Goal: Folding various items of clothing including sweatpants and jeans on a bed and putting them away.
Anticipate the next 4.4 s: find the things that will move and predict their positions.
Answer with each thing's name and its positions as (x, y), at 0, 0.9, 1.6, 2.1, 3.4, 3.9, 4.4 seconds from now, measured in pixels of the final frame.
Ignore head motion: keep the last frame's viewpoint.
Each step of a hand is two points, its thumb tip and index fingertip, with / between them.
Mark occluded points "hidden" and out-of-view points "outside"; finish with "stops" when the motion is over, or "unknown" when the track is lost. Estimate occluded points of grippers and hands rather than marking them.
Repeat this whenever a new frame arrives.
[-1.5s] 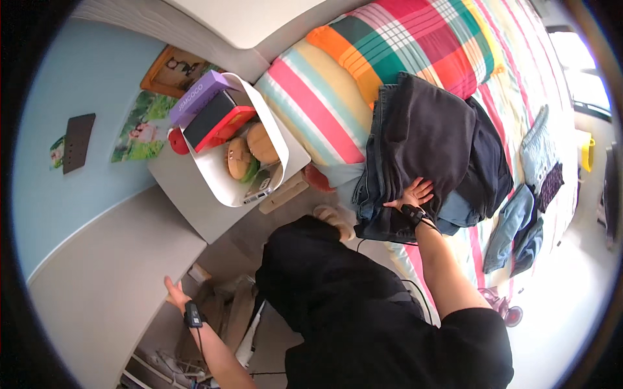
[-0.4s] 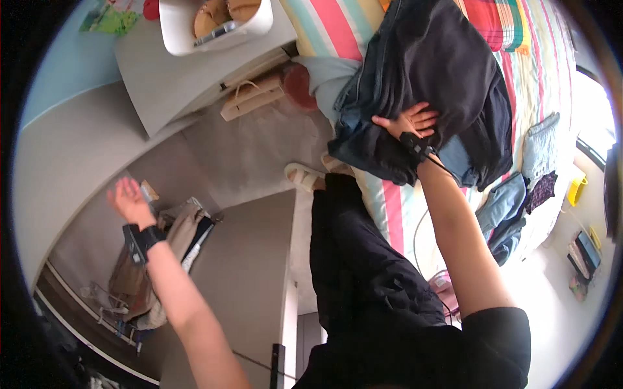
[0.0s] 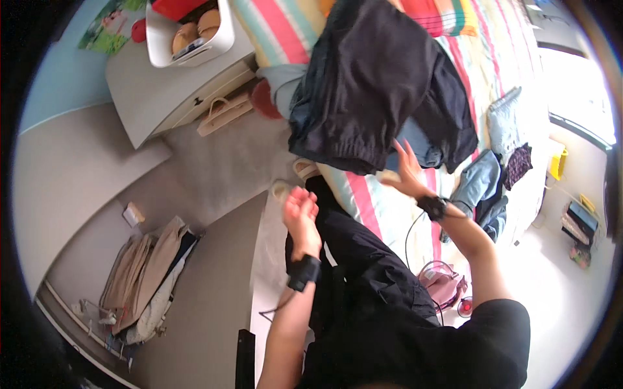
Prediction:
left hand: (305, 200)/(298, 191) (323, 249)/(312, 244) (384, 235)/(380, 226) (345, 206)/(338, 204) (364, 227)/(361, 228) stops
right hand: (386, 183)/(401, 143) (507, 112)/(513, 109) (442, 170)/(443, 157) (403, 172)/(436, 157) (407, 196)/(421, 174) (395, 190)/(405, 171) (352, 153)/(354, 124)

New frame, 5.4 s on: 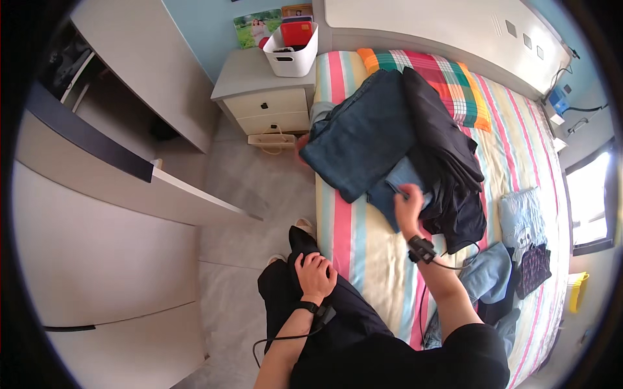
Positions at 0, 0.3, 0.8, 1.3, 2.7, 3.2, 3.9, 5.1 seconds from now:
dark blue wide-leg jeans: (362, 134) (362, 131) (359, 101) (344, 249) (359, 291) (358, 291) (369, 306) (365, 287)
left hand: (330, 266)/(328, 265) (331, 266)/(329, 266) (331, 265)/(329, 265) (287, 294)/(307, 281) (267, 302)/(254, 286) (297, 301)/(289, 283) (284, 320)/(291, 307) (270, 327)/(271, 305)
right hand: (398, 195)/(402, 187) (356, 180)/(350, 181) (396, 109)/(390, 110) (334, 314)/(331, 295) (420, 312)/(417, 308) (421, 294)/(417, 292) (438, 246)/(434, 239) (431, 293)/(427, 294)

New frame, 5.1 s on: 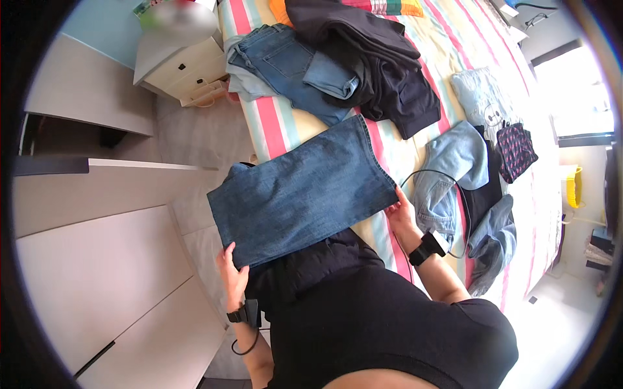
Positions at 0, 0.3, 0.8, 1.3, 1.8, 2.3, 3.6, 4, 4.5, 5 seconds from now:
dark blue wide-leg jeans: (304, 193) (282, 204) (270, 209) (279, 201) (285, 196) (239, 224) (320, 191) (322, 183) (324, 177) (292, 201)
left hand: (240, 268)/(232, 245) (274, 231)/(272, 212) (277, 203)/(275, 190) (288, 214)/(287, 211) (236, 228)/(239, 213) (109, 325)/(108, 309) (175, 289)/(179, 286) (191, 289)/(195, 287) (203, 289)/(207, 288) (190, 286)/(172, 289)
right hand: (397, 188)/(394, 191) (348, 190)/(351, 175) (305, 217)/(294, 214) (319, 223)/(312, 219) (353, 187)/(355, 192) (428, 97)/(424, 94) (455, 129)/(456, 133) (439, 148)/(440, 147) (436, 143)/(442, 145) (446, 137)/(439, 136)

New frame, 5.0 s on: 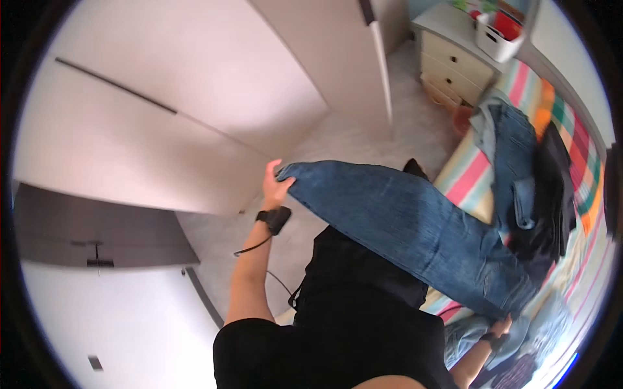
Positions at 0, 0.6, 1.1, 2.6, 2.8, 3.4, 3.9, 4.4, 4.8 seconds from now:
dark blue wide-leg jeans: (419, 229) (420, 228) (423, 229) (442, 245) (446, 248) (442, 238) (443, 234) (458, 247) (453, 245)
left hand: (291, 176)/(278, 160) (303, 178)/(276, 163) (298, 191)/(292, 191) (308, 183)/(319, 184) (295, 184)/(301, 184) (278, 178)/(284, 179) (271, 175)/(275, 179) (267, 171)/(270, 154) (277, 177)/(276, 161)
right hand: (509, 315)/(506, 309) (505, 321)/(510, 313) (512, 314)/(508, 309) (506, 331)/(516, 328) (505, 320)/(505, 324) (502, 315)/(509, 322) (513, 310)/(523, 310) (511, 324)/(524, 311) (502, 323)/(518, 315)

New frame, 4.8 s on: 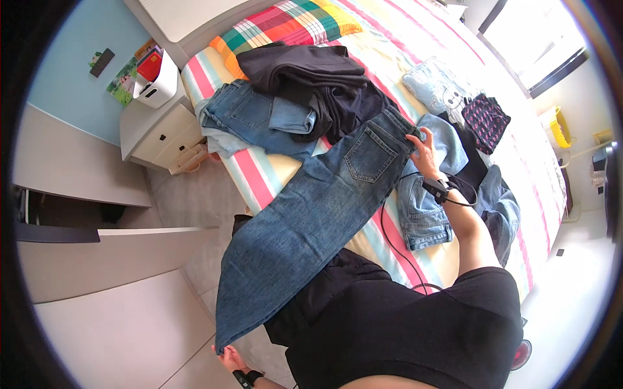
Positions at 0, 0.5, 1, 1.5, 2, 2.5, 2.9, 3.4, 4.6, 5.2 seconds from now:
dark blue wide-leg jeans: (311, 214) (311, 213) (311, 212) (292, 223) (314, 250) (300, 262) (221, 313) (249, 325) (299, 242) (298, 243)
left hand: (225, 348)/(211, 344) (224, 347)/(215, 343) (226, 347)/(217, 344) outside outside outside outside outside (238, 358)/(229, 357) (240, 350)/(246, 346)
right hand: (416, 153)/(410, 134) (414, 164)/(409, 160) (409, 163)/(405, 157) (407, 132)/(404, 123) (393, 186)/(388, 176) (390, 184)/(387, 173) (389, 167)/(385, 153) (400, 127)/(395, 123) (417, 170)/(411, 166) (406, 189)/(399, 180)

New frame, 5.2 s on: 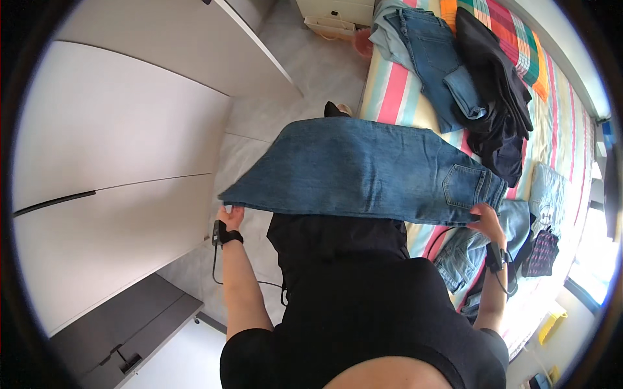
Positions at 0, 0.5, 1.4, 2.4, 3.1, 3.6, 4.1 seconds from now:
dark blue wide-leg jeans: (370, 170) (376, 169) (381, 171) (374, 173) (360, 173) (372, 176) (468, 156)
left hand: (222, 201)/(230, 202) (258, 199)/(261, 200) (259, 198)/(264, 197) (236, 206)/(239, 202) (176, 190)/(176, 177) (178, 184)/(179, 156) (464, 223)/(477, 160)
right hand: (471, 224)/(474, 213) (393, 217)/(394, 210) (386, 214)/(385, 207) (363, 173)/(368, 152) (387, 124)/(370, 123) (407, 205)/(385, 202) (506, 180)/(476, 144)

